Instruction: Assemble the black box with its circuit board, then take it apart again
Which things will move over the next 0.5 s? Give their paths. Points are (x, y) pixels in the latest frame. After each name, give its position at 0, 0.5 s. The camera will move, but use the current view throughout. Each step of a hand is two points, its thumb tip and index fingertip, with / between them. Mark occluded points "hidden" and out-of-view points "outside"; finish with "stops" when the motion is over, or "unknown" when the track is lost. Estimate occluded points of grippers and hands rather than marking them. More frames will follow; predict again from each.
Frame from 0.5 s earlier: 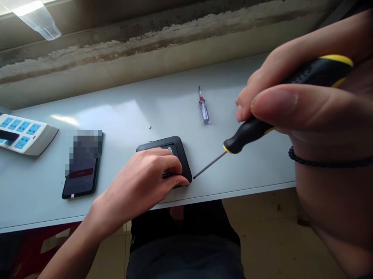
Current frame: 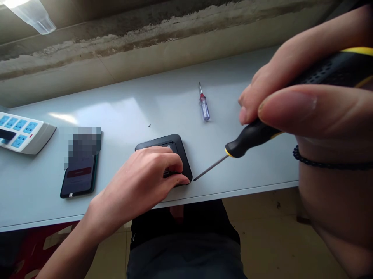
black and yellow screwdriver: (244, 133) (236, 134)
left hand: (184, 176)/(178, 179) (172, 160)/(171, 166)

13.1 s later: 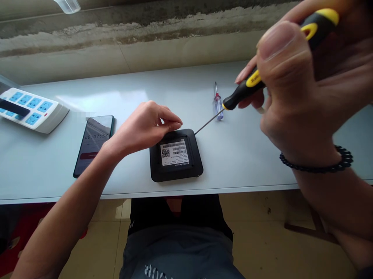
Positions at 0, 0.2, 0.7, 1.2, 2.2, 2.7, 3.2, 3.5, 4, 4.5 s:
black and yellow screwdriver: hidden (226, 98) (208, 106) (187, 107) (190, 107) (188, 102) (188, 101) (187, 105) (188, 104) (192, 107)
left hand: (177, 127)/(183, 130) (171, 123)/(179, 124) (171, 123)/(182, 126) (177, 132)/(179, 142) (177, 133)/(178, 140) (177, 132)/(179, 139) (177, 132)/(180, 139) (176, 132)/(179, 140) (176, 133)/(179, 140) (176, 132)/(174, 143)

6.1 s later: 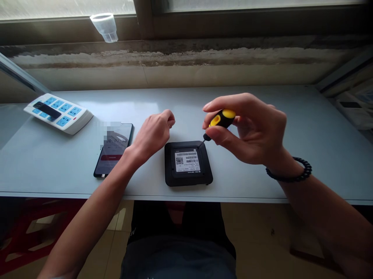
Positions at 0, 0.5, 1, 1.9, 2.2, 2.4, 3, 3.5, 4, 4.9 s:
black and yellow screwdriver: (214, 126) (216, 128) (223, 130) (218, 126) (218, 126) (218, 126) (239, 121) (238, 124) (237, 127) (212, 150)
left hand: (168, 123)/(173, 126) (177, 141)/(184, 142) (169, 158)/(176, 161) (176, 170)/(176, 172) (177, 169)/(177, 171) (178, 169)/(178, 172) (178, 168)/(178, 172) (179, 170)/(178, 174) (180, 171)/(179, 173) (173, 179)/(170, 157)
right hand: (205, 134)/(202, 116) (223, 131)/(204, 122) (216, 140)/(211, 123) (205, 137)/(219, 124) (203, 142)/(216, 122) (202, 146)/(218, 122) (239, 109)/(236, 108) (232, 117)/(238, 109) (234, 138)/(242, 85) (208, 170)/(221, 137)

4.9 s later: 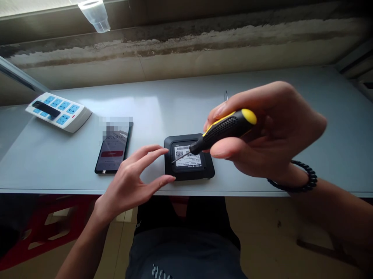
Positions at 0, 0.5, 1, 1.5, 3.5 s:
black and yellow screwdriver: (207, 140) (201, 143) (201, 145) (192, 136) (188, 150)
black box with white label: (189, 157) (189, 157) (197, 157) (199, 155) hidden
left hand: (173, 174)/(169, 151) (184, 182)/(176, 134) (192, 180)/(188, 140) (195, 180)/(191, 139) unknown
right hand: (203, 163)/(218, 124) (188, 163)/(200, 136) (172, 166)/(181, 131) (184, 149)/(157, 135) (190, 160)/(166, 158)

